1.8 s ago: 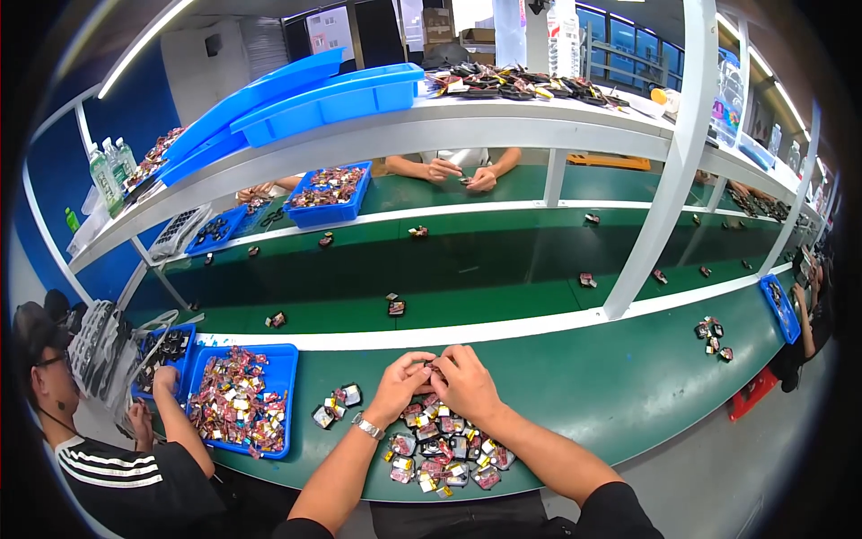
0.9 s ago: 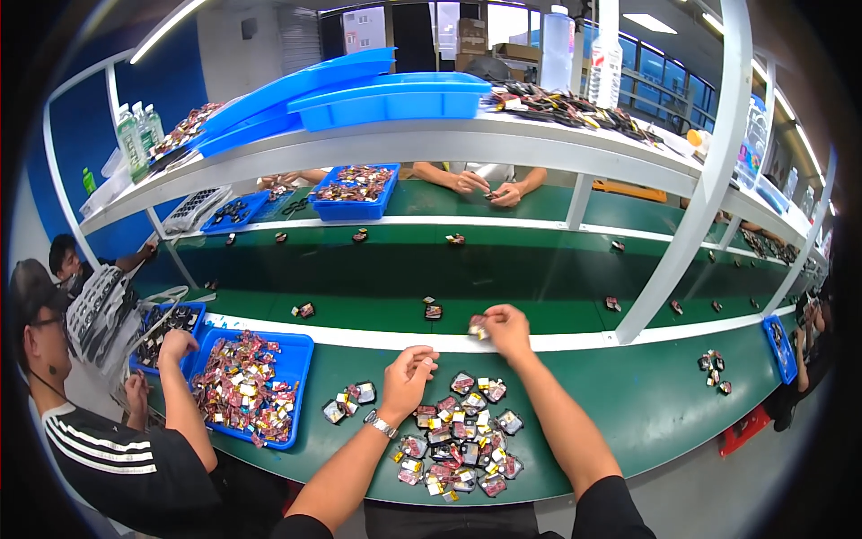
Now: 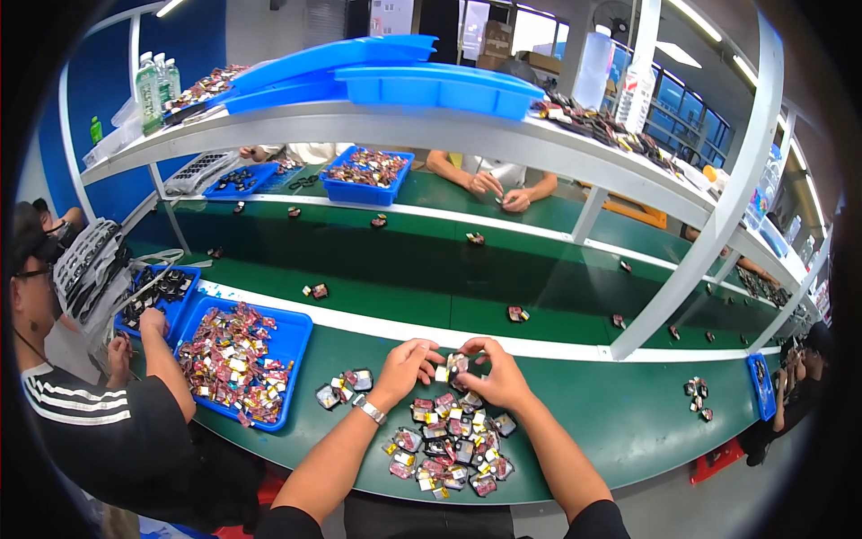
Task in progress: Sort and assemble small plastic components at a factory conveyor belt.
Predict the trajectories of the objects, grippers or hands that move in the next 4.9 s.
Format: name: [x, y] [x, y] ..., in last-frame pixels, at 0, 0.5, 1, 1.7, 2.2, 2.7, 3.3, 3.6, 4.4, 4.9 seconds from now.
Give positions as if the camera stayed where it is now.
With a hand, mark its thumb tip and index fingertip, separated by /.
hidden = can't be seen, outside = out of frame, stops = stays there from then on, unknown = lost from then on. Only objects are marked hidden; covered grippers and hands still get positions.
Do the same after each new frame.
black plastic shell with red circuit board and battery: [457, 367] [477, 370] [482, 370] [485, 371] [483, 370] [482, 368] [482, 368] [476, 365] [469, 366] [466, 366]
left hand: [425, 348]/[436, 351] [440, 368]/[452, 357] [446, 382]/[455, 363] [441, 371]/[452, 363] [442, 370]/[451, 362] [443, 371]/[452, 363] [439, 368]/[446, 359] [438, 365]/[446, 354] [442, 366]/[450, 358] [443, 369]/[446, 363]
right hand: [460, 374]/[467, 346] [459, 387]/[457, 374] [456, 382]/[456, 378] [452, 383]/[452, 375] [453, 383]/[451, 374] [455, 382]/[452, 372] [452, 381]/[450, 370] [454, 376]/[453, 363] stops

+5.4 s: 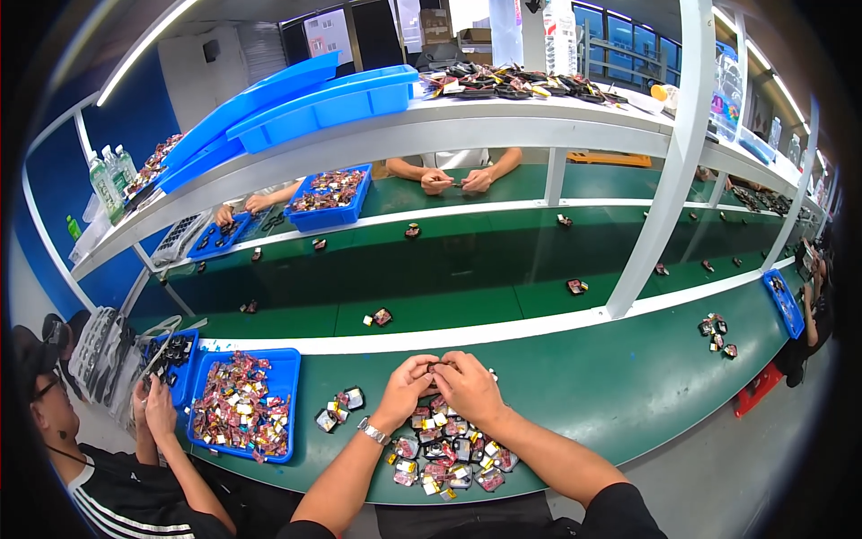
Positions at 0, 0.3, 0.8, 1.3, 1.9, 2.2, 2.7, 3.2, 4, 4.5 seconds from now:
black plastic shell with red circuit board and battery: [435, 368] [437, 369] [438, 370] [448, 368] [453, 367] [467, 320] [568, 292] stops
black plastic shell with red circuit board and battery: [381, 317] [381, 317] [381, 317] [381, 317] [381, 317] [381, 317] [369, 329] [351, 396] [417, 375] [425, 378]
left hand: [431, 374]/[437, 361] [431, 372]/[437, 363] [430, 371]/[434, 366] [432, 374]/[435, 366] [434, 377]/[436, 362] [418, 364]/[416, 347] [411, 360]/[413, 354] [425, 363]/[440, 370] [432, 375]/[439, 359] [433, 379]/[441, 364]
right hand: [439, 378]/[439, 369] [438, 377]/[439, 369] [441, 374]/[443, 368] [440, 372]/[443, 368] [443, 369]/[443, 364] [481, 310]/[481, 309] [431, 320]/[443, 296] [452, 384]/[436, 346] [448, 381]/[445, 375] [445, 385]/[444, 381]

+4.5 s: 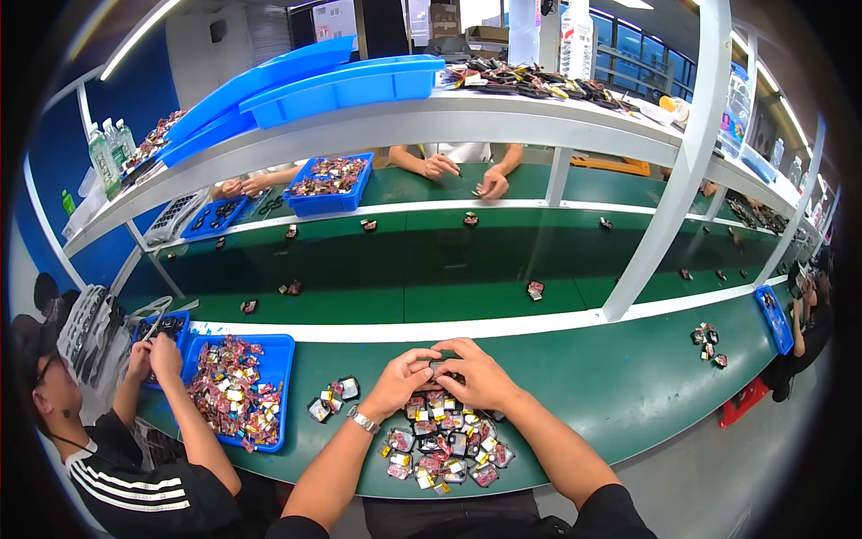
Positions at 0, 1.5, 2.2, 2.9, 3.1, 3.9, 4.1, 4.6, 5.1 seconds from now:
black plastic shell with red circuit board and battery: [435, 368] [439, 362] [431, 362] [438, 366] [438, 360] [500, 321] stops
black plastic shell with red circuit board and battery: [482, 372] [482, 372] [482, 372] [482, 372] [482, 372] [482, 372] [485, 369] [444, 370] [439, 366]
left hand: [431, 371]/[439, 356] [422, 365]/[429, 352] [421, 360]/[429, 349] [426, 359]/[429, 353] [427, 359]/[430, 353] [381, 388]/[388, 385] [404, 352]/[410, 349] [428, 365]/[436, 357] [434, 375]/[441, 356]
right hand: [443, 378]/[442, 374] [438, 372]/[429, 362] [438, 367]/[437, 358] [434, 366]/[435, 358] [439, 359]/[439, 349] [488, 340]/[495, 328] [485, 371]/[495, 360] [458, 377]/[460, 348] [447, 371]/[447, 360]

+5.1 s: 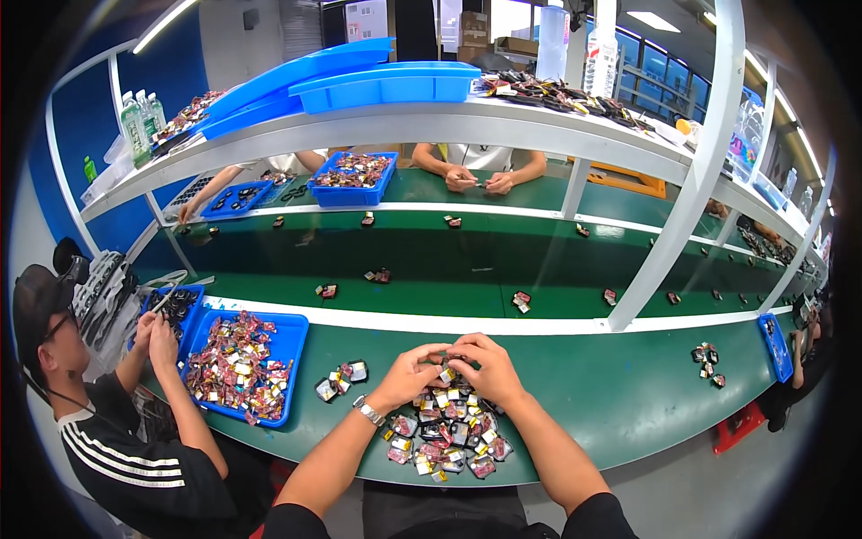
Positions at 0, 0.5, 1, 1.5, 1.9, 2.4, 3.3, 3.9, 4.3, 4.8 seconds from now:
left hand: [441, 366]/[449, 349] [449, 382]/[462, 365] [447, 381]/[457, 357] [444, 378]/[455, 363] [439, 368]/[449, 357] [436, 365]/[445, 354] stops
right hand: [454, 364]/[454, 353] [457, 390]/[452, 388] [455, 380]/[454, 375] [456, 383]/[451, 380] [451, 375]/[451, 368] [450, 374]/[446, 366] [451, 372]/[449, 362] [453, 375]/[452, 369] [451, 374]/[449, 366] [449, 373]/[444, 364]

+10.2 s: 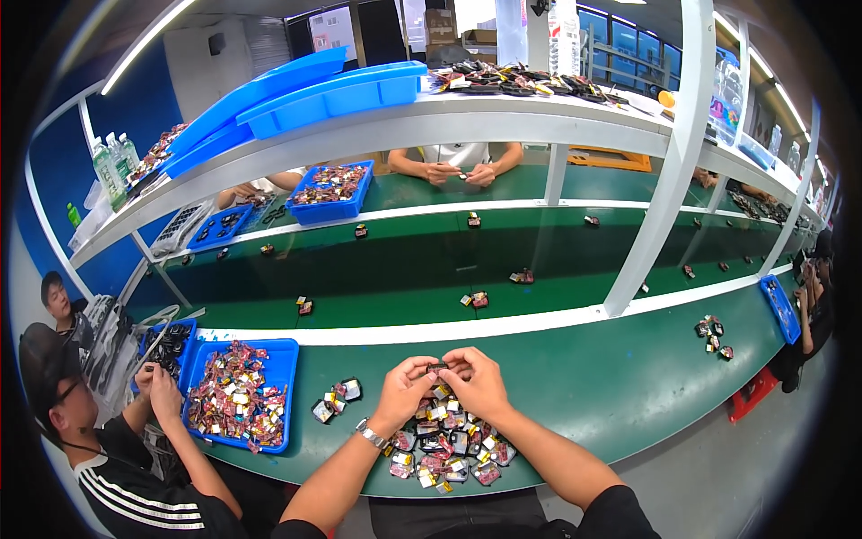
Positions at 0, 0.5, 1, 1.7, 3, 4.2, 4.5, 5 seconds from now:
black plastic shell with red circuit board and battery: [438, 368] [450, 366] [477, 338] [570, 320] stops
black plastic shell with dark red circuit board: [521, 278] [521, 278] [521, 278] [544, 271] [459, 346] hidden hidden hidden
black plastic shell with red circuit board and battery: [478, 299] [478, 299] [478, 299] [478, 299] [451, 382] [429, 387] [441, 386] [449, 380]
left hand: [433, 375]/[436, 362] [430, 374]/[430, 356] [417, 368]/[421, 356] [415, 367]/[420, 362] [409, 341]/[420, 341] [436, 372]/[445, 352] [432, 368]/[443, 354] [429, 365]/[438, 353]
right hand: [443, 372]/[445, 359] [440, 365]/[442, 357] [467, 337]/[473, 330] [545, 278]/[560, 262] [467, 351]/[469, 314] [448, 372]/[447, 369] [446, 374]/[446, 369] [442, 375]/[438, 366]

